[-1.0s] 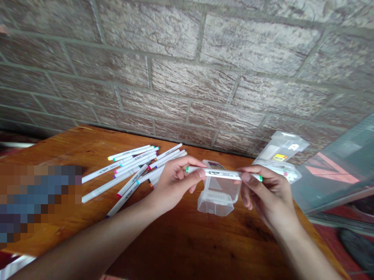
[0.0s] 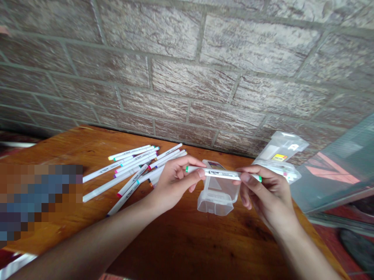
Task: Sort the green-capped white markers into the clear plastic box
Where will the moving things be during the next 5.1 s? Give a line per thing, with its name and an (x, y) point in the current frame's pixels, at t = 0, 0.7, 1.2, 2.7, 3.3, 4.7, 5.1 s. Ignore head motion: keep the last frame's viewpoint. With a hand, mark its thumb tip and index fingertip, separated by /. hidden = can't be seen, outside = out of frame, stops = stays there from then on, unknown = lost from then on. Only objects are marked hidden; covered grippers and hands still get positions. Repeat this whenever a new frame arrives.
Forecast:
white marker with green caps: (223, 174) (223, 174) (224, 174) (223, 174) (221, 171) (216, 171) (215, 173)
left hand: (209, 171)/(207, 170) (209, 170)/(207, 169) (207, 170)/(205, 170) (207, 170)/(206, 169) (201, 161)/(202, 162) (198, 157)/(200, 154) (199, 157)/(200, 153)
right hand: (240, 173)/(238, 172) (243, 173)/(240, 173) (243, 174)/(240, 175) (242, 173)/(239, 173) (240, 176)/(238, 173) (233, 186)/(232, 178) (227, 190)/(227, 181)

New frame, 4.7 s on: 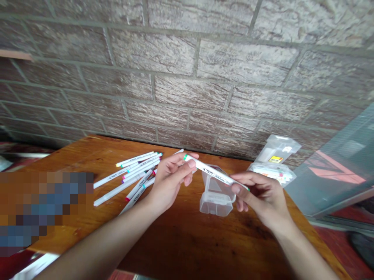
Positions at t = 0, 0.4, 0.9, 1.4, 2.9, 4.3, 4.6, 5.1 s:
white marker with green caps: (214, 173) (214, 175) (215, 193) (212, 185) (247, 192) (230, 158) (229, 155) (235, 160)
left hand: (198, 162)/(199, 159) (198, 161)/(200, 158) (219, 196)/(220, 180) (207, 176)/(207, 169) (258, 203)/(265, 197) (229, 169)/(241, 164) (231, 167)/(238, 162) (232, 174)/(239, 174)
right hand: (230, 186)/(229, 180) (225, 190)/(225, 182) (217, 201)/(214, 199) (219, 199)/(215, 198) (239, 182)/(235, 173) (227, 146)/(224, 140) (225, 147)/(224, 141) (235, 144)/(233, 136)

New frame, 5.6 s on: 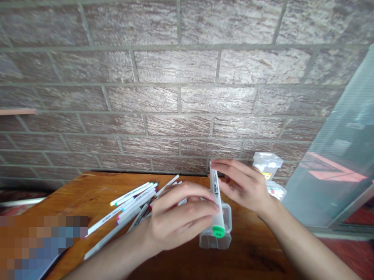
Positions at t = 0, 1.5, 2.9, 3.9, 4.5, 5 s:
white marker with green caps: (216, 192) (211, 189) (209, 200) stops
left hand: (214, 210)/(217, 210) (209, 189)/(209, 188) (203, 185)/(208, 184) (199, 182)/(208, 183) stops
right hand: (215, 176)/(212, 170) (213, 197)/(214, 193) (214, 208)/(211, 210) (216, 207)/(213, 210) stops

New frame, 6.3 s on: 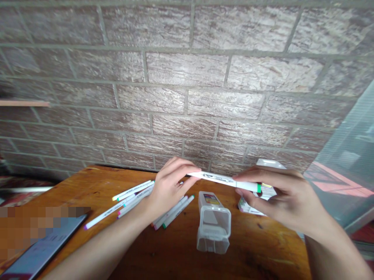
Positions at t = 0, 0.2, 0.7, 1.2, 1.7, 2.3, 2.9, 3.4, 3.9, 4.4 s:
white marker with green caps: (222, 180) (222, 179) (225, 184) (234, 204) (254, 247) (215, 238) (206, 227) (204, 222) stops
left hand: (197, 176)/(201, 174) (197, 176)/(201, 174) (204, 183)/(207, 179) (209, 192)/(211, 191) (205, 203)/(215, 204) (208, 211)/(213, 214) (207, 211)/(212, 213) (206, 211)/(213, 215) (206, 211)/(211, 215) (207, 205)/(209, 212)
right hand: (241, 190)/(234, 185) (242, 189)/(236, 185) (246, 193)/(240, 185) (264, 227)/(257, 218) (283, 272)/(284, 263) (217, 252)/(216, 253) (200, 241)/(203, 235) (200, 235)/(204, 230) (202, 235)/(202, 227) (204, 238)/(205, 232)

